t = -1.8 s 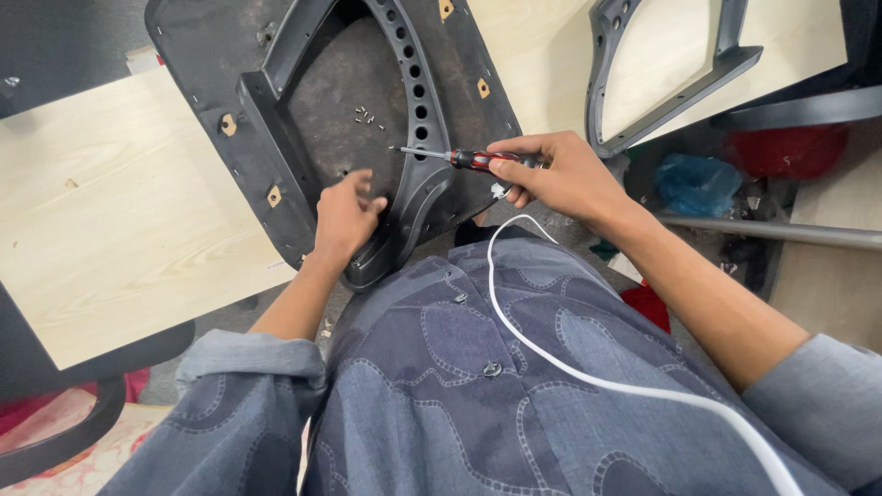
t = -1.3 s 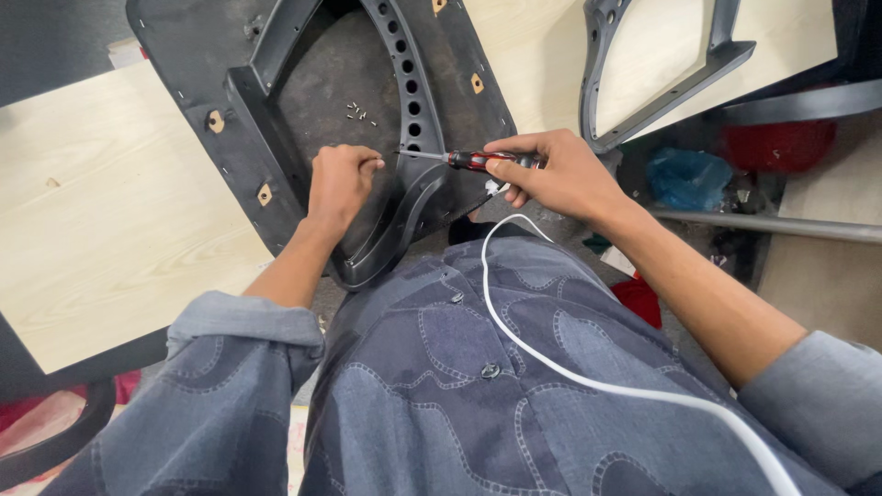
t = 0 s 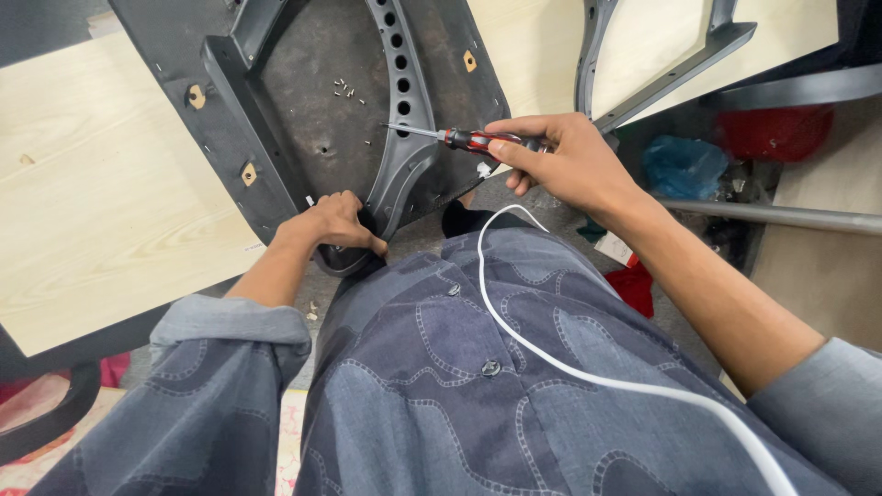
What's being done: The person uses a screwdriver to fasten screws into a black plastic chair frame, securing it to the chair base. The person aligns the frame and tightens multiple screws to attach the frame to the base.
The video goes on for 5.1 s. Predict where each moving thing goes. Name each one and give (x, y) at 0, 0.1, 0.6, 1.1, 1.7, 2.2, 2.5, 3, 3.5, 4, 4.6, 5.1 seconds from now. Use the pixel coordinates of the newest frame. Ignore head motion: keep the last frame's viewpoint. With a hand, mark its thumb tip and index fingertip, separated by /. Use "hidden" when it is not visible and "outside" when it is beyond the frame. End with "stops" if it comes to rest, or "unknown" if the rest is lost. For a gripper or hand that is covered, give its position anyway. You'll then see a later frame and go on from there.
red and black screwdriver: (469, 139) (468, 140) (481, 132) (470, 139) (480, 165) (496, 180) (500, 173) (518, 143) (504, 147) (504, 147) (458, 166) (453, 150)
black plastic armrest frame with holes: (404, 85) (402, 85) (402, 84) (405, 80) (430, 52) (435, 33) (410, 36) (293, 38) (293, 36) (297, 35) stops
small metal screw: (383, 125) (384, 125) (395, 114) (384, 124) (415, 170) hidden hidden hidden hidden hidden hidden hidden
left hand: (385, 256)/(352, 218) (378, 257)/(351, 224) (335, 234)/(351, 228) (356, 244)/(355, 224) (418, 203)/(412, 192) (439, 188)/(433, 191) (448, 183)/(442, 184) (445, 137)/(445, 141) (449, 133)/(446, 144) (452, 135)/(445, 148) (447, 145)/(447, 150) (455, 134)/(444, 144)
right hand: (496, 151)/(487, 133) (495, 152)/(489, 134) (511, 143)/(501, 129) (497, 149)/(489, 132) (498, 176)/(500, 151) (499, 192)/(503, 170) (500, 179)/(505, 159) (523, 149)/(533, 128) (501, 155)/(509, 128) (500, 157)/(508, 132) (454, 184)/(454, 157) (464, 183)/(456, 153)

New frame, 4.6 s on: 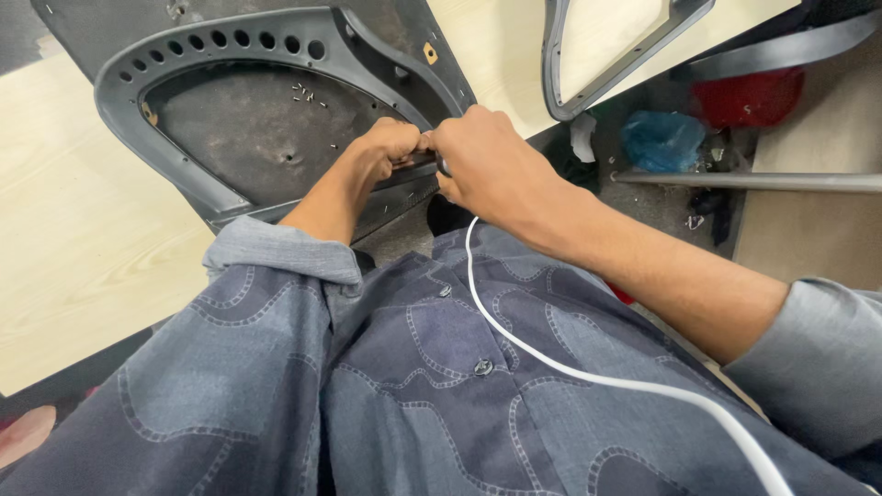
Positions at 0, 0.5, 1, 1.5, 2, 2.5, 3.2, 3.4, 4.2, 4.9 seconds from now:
red and black screwdriver: (441, 161) (435, 146) (436, 146) (471, 132) (456, 143) (448, 151) (435, 121) (431, 112) hidden hidden
right hand: (439, 180)/(436, 153) (449, 178)/(438, 148) (465, 162)/(435, 133) (469, 138)/(477, 111) (470, 148)/(461, 138) (441, 174)/(484, 146) (413, 131)/(454, 111) (424, 150)/(441, 107) (432, 151)/(473, 118) (431, 138)/(469, 143)

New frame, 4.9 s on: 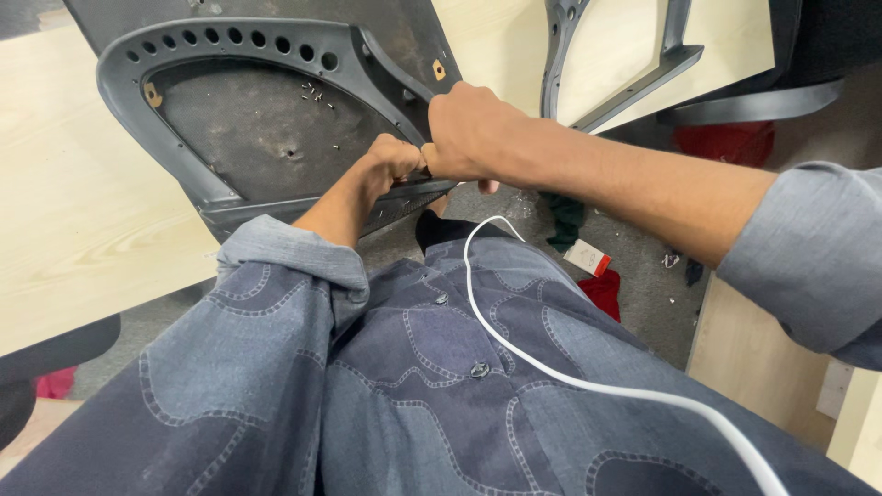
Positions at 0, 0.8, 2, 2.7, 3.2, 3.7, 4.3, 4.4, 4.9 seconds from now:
black plastic armrest frame with holes: (283, 45) (280, 47) (282, 41) (277, 43) (281, 44) (282, 48) (277, 43) (274, 42) (254, 41)
left hand: (422, 162)/(418, 166) (426, 162)/(418, 167) (419, 167)/(409, 173) (419, 166)/(411, 154) (410, 185)/(405, 173) (407, 213)/(407, 199) (416, 215)/(427, 183) (422, 214)/(429, 173) (415, 196)/(391, 168)
right hand: (439, 150)/(474, 158) (420, 152)/(464, 146) (444, 170)/(440, 159) (443, 186)/(423, 173) (423, 176)/(435, 154) (436, 178)/(439, 172) (423, 183)/(413, 179) (422, 180)/(415, 176) (398, 158)/(410, 134)

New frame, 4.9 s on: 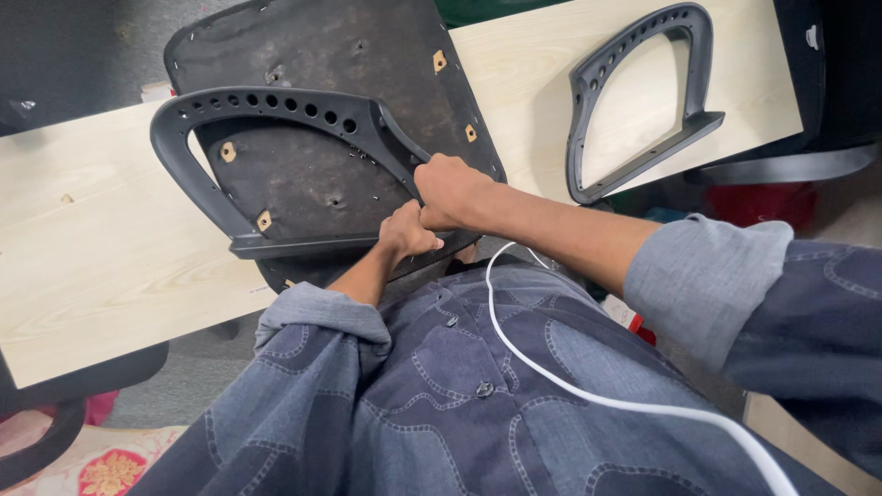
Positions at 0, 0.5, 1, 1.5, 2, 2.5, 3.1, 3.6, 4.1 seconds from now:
black plastic armrest frame with holes: (311, 110) (316, 113) (317, 119) (318, 119) (319, 119) (320, 117) (313, 118) (316, 113) (369, 139)
left hand: (439, 244)/(419, 217) (436, 248)/(421, 231) (420, 253)/(406, 236) (420, 254)/(406, 238) (423, 255)/(407, 241) (421, 255)/(407, 241) (419, 254)/(405, 239) stops
right hand: (426, 211)/(438, 191) (468, 252)/(460, 230) (454, 221)/(471, 229) (453, 241)/(473, 227) (454, 236)/(458, 216) (447, 228)/(462, 219) (456, 221)/(455, 228) (469, 231)/(470, 223) (476, 232)/(472, 224)

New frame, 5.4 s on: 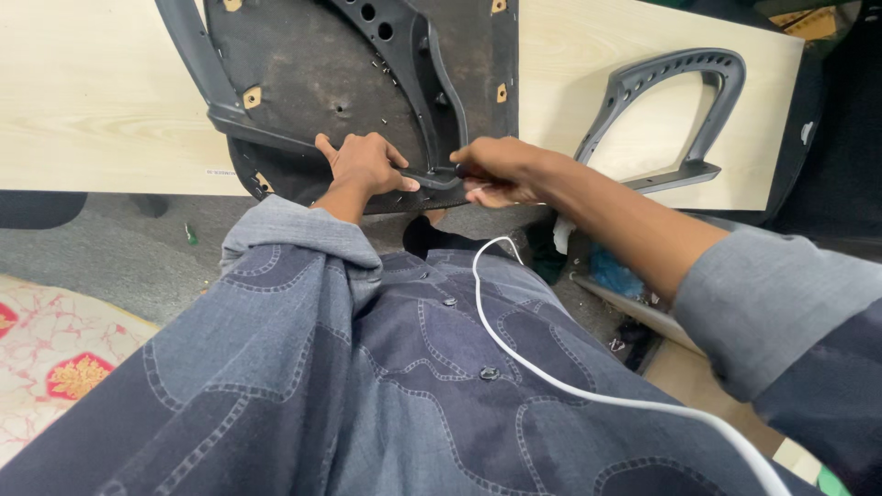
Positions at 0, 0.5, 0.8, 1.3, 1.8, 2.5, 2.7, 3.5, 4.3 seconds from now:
black plastic armrest frame with holes: (368, 12) (366, 15) (366, 13) (368, 16) (371, 21) (366, 11) outside (359, 0) (348, 0)
left hand: (415, 190)/(402, 170) (414, 192)/(402, 169) (416, 192)/(402, 173) (415, 192)/(402, 171) (304, 134)/(230, 147) (351, 122)/(333, 128) (368, 135)/(359, 122) (366, 121)/(335, 142) (354, 121)/(339, 149)
right hand: (455, 156)/(464, 179) (451, 168)/(461, 163) (465, 155)/(464, 167) (475, 163)/(469, 172) (479, 193)/(475, 184) (469, 174)/(473, 183) (468, 174)/(474, 181) (459, 214)/(460, 194) (465, 165)/(475, 177)

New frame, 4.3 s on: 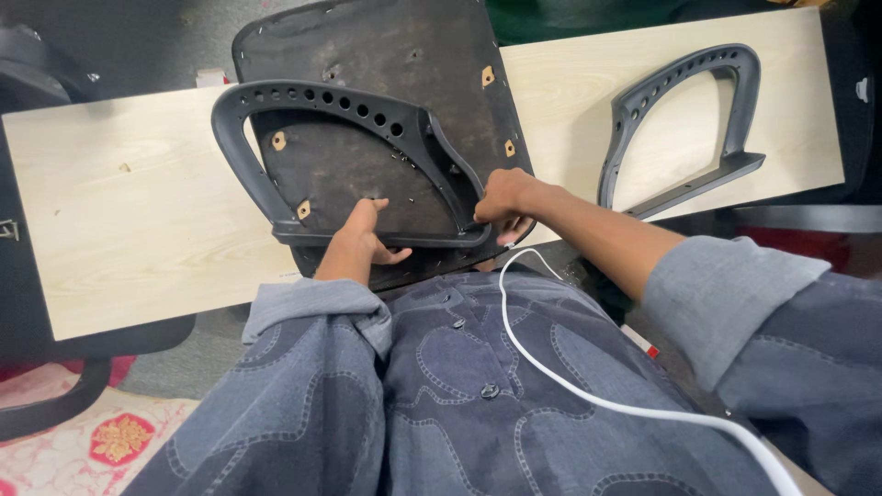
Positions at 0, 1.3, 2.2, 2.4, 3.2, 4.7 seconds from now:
right hand: (481, 217)/(494, 225) (483, 226)/(476, 223) (486, 225)/(470, 224) (486, 225)/(487, 233) (480, 227)/(472, 220) (477, 217)/(467, 216)

